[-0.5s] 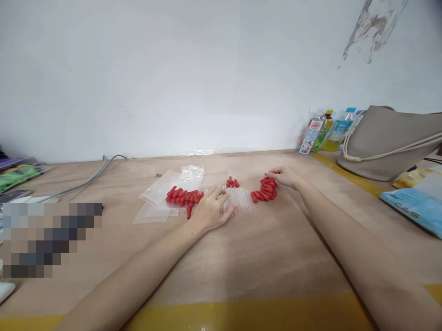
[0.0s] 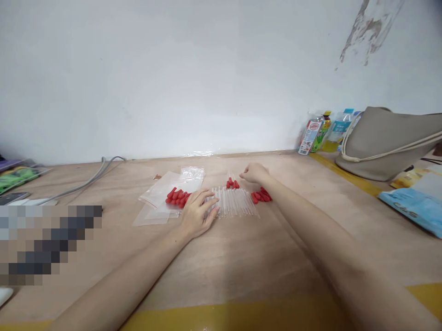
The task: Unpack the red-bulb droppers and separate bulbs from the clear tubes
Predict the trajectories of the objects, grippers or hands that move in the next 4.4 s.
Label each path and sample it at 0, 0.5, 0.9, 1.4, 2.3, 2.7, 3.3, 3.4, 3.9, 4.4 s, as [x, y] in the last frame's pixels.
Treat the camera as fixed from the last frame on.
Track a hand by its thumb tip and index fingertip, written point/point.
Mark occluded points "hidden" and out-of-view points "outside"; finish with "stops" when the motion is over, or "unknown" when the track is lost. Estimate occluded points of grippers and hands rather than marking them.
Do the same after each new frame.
red rubber bulb: [237, 185] [239, 181] [240, 196] hidden hidden hidden hidden hidden [270, 167] [266, 174]
clear dropper tube: hidden [236, 173] [234, 183] [229, 199] [230, 214] [230, 213] [232, 213] [223, 211] [228, 191] [233, 195]
left hand: [216, 208]/[219, 200] [216, 208]/[220, 201] [220, 207]/[222, 188] [225, 210]/[231, 208] [224, 217]/[231, 215] [223, 216]/[229, 216] [222, 216]/[229, 216] [218, 213]/[224, 212] [223, 195]/[230, 191] [245, 205]/[235, 205]
right hand: [242, 176]/[245, 177] [232, 177]/[236, 179] [239, 195]/[237, 191] [234, 212]/[227, 204] [239, 216]/[232, 212] [244, 215]/[235, 212] [248, 212]/[238, 211] [251, 207]/[243, 206] [269, 170]/[266, 169] [267, 173]/[270, 173]

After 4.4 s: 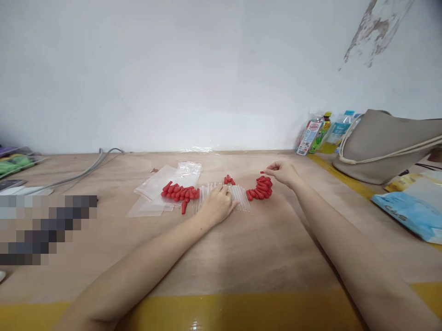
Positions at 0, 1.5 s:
left hand: [239, 202]/[230, 201] [206, 197]/[209, 193]

